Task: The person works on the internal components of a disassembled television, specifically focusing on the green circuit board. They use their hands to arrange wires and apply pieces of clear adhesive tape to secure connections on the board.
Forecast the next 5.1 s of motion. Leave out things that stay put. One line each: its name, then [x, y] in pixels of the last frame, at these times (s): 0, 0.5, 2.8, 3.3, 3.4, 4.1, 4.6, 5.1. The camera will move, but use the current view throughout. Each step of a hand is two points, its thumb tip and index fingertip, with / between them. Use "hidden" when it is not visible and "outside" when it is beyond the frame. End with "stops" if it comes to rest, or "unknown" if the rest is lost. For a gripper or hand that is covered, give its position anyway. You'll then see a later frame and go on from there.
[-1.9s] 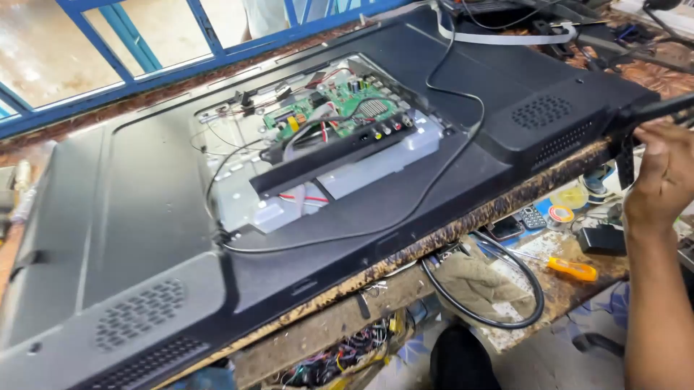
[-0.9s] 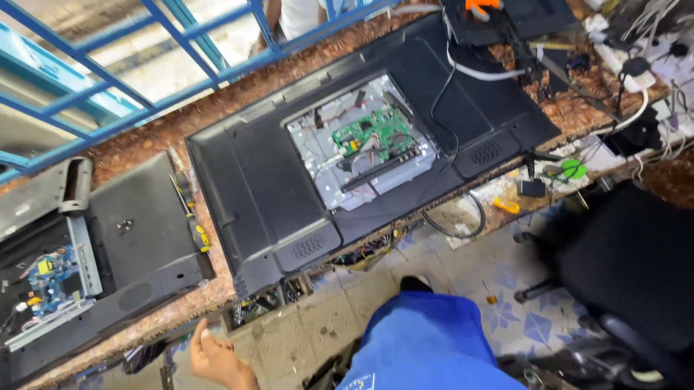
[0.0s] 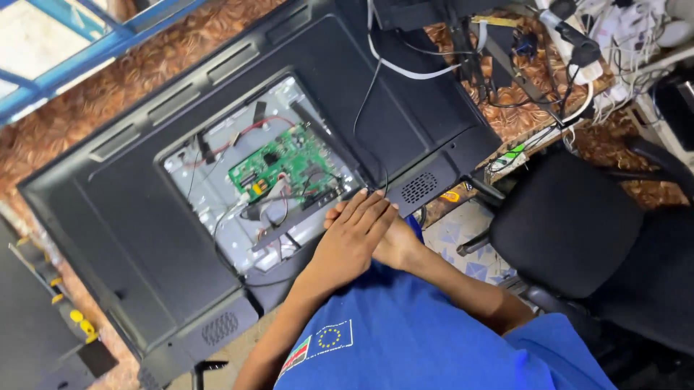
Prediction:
left hand: [382, 233]/[399, 208] [339, 219]/[366, 203] [318, 193]/[314, 173] [315, 185]/[272, 158] [311, 191]/[275, 163] [301, 175]/[297, 159] [316, 155]/[327, 135] [322, 144]/[328, 142]
right hand: [365, 218]/[350, 219] [495, 159]/[476, 156] unknown

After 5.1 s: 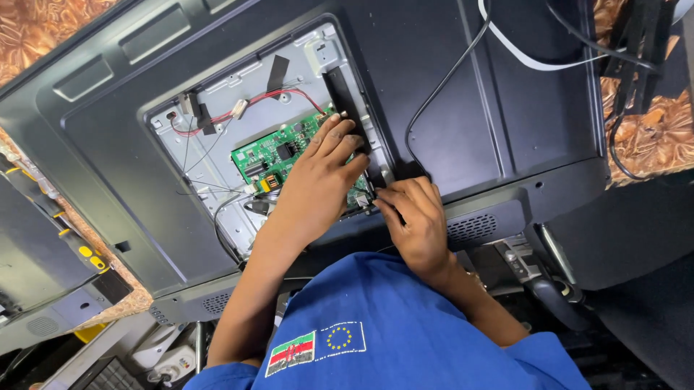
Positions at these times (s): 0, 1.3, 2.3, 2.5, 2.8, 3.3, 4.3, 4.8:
left hand: [353, 165]/[362, 165] [377, 160]/[370, 165] [252, 208]/[263, 188] [202, 226]/[206, 204] [205, 228]/[206, 210] [206, 206]/[206, 187] [216, 216]/[216, 210] [172, 185]/[173, 188]
right hand: [378, 200]/[378, 192] [431, 199]/[417, 194] [396, 203]/[385, 194] [376, 199]/[366, 179] [354, 186]/[344, 157] [349, 184]/[340, 151] [396, 210]/[392, 225] [401, 201]/[397, 217]

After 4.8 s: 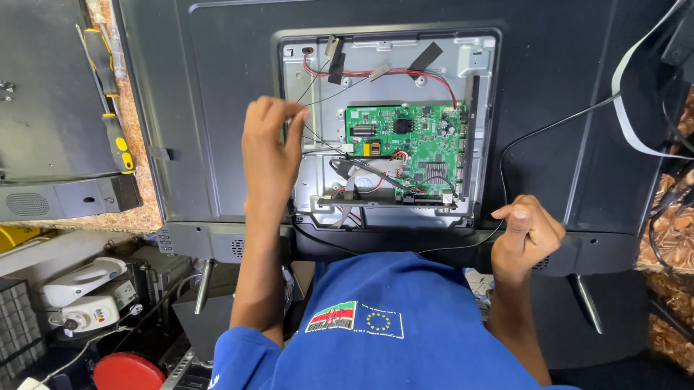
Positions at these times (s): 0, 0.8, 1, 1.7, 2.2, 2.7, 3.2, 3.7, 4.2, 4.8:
roll of cream adhesive tape: hidden hidden hidden hidden outside outside [106, 313] [358, 368] [377, 326] [370, 252]
thin black wire with grey tab: [311, 85] hidden hidden hidden hidden hidden hidden [318, 99] stops
left hand: [307, 112]/[306, 115] [331, 143]/[314, 129] [289, 219]/[288, 192] outside outside outside [62, 345]/[94, 310] outside/[353, 389] [371, 358]/[383, 340] [361, 293]/[384, 280]
right hand: [523, 205]/[493, 221] [514, 225]/[486, 233] [457, 254]/[441, 253] [225, 313]/[252, 289] unknown

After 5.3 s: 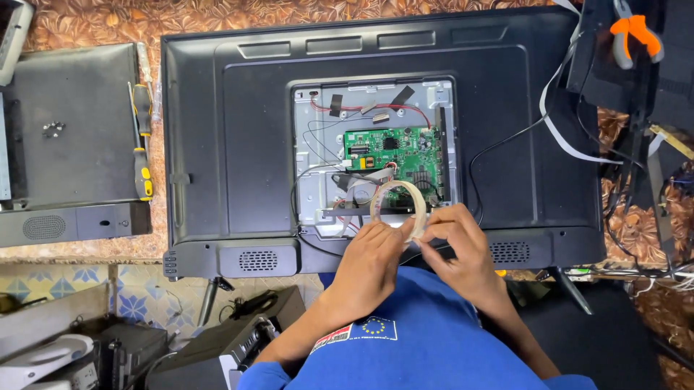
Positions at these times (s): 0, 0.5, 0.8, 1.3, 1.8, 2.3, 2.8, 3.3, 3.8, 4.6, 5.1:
roll of cream adhesive tape: [398, 209] [385, 217] [371, 216] [389, 234] [376, 227] [380, 220] [373, 206] [379, 209] [361, 205] [272, 164] [236, 164]
small piece of adhesive tape: hidden hidden hidden hidden hidden hidden hidden hidden hidden [441, 188] [470, 177]
left hand: [397, 249]/[413, 223] [409, 240]/[400, 214] [400, 233]/[405, 225] [404, 231]/[405, 228] [387, 214]/[395, 212] [398, 221]/[399, 216] [405, 234]/[413, 229] [398, 227]/[403, 220] [392, 219]/[393, 214] [300, 168]/[306, 163] [280, 146]/[271, 124]
right hand: [418, 234]/[420, 235] [427, 237]/[427, 222] [413, 227]/[414, 221] [435, 215]/[436, 210] [425, 211]/[415, 213] [404, 220]/[402, 214] [418, 224]/[415, 231] [415, 222]/[417, 218] [403, 218]/[404, 211] [447, 187]/[443, 183] [471, 180]/[473, 160]

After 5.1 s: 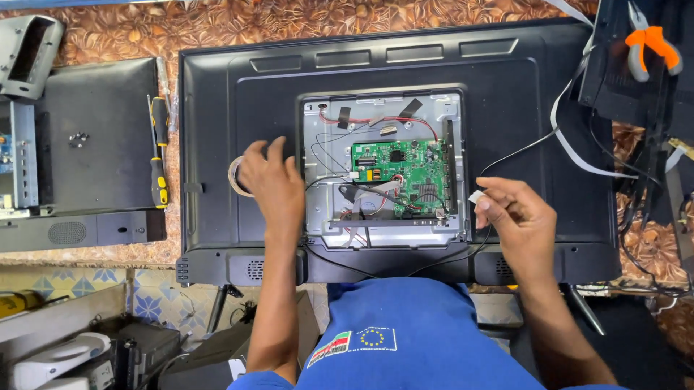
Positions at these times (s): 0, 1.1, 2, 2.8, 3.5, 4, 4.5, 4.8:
small piece of adhesive tape: [476, 197] [381, 122] [395, 116] [404, 113] [375, 106] [376, 104] [378, 106] [387, 95]
left hand: [290, 162]/[281, 140] [371, 129]/[370, 130] [374, 130]/[373, 124] [386, 132]/[382, 125] [352, 113]/[361, 116] [375, 115]/[372, 112] stops
right hand: [477, 200]/[479, 179] [393, 128]/[393, 126] [401, 115]/[387, 105] [410, 111]/[399, 105] [381, 108]/[377, 106] [385, 105]/[382, 103] [384, 106]/[383, 104] [393, 103]/[386, 94]

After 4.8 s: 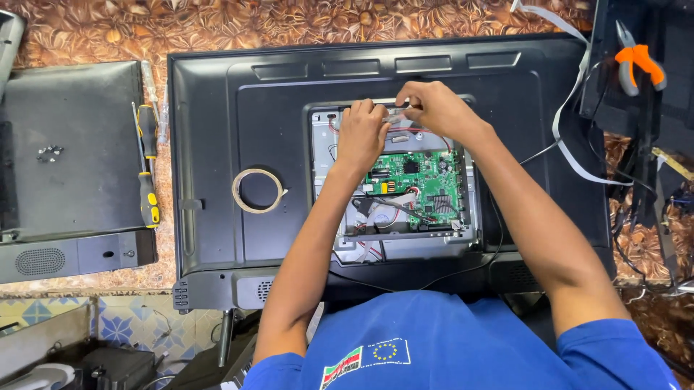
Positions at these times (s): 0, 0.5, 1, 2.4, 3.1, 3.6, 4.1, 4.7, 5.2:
small piece of adhesive tape: [403, 107] [432, 140] [413, 120] [380, 113] [375, 110] [379, 118] [373, 122] stops
left hand: [387, 125]/[384, 119] [387, 123]/[385, 121] [387, 127]/[384, 125] [378, 109]/[384, 101] [375, 107]/[372, 112] [347, 132]/[362, 137] [363, 128]/[360, 128] [363, 127]/[362, 125] [364, 128]/[361, 122]
right hand: [409, 116]/[403, 107] [433, 143]/[425, 132] [414, 117]/[403, 103] [383, 110]/[372, 88] [376, 107]/[381, 113] [384, 109]/[384, 117] [380, 123]/[384, 120] [381, 125]/[384, 122] [375, 124]/[378, 121]

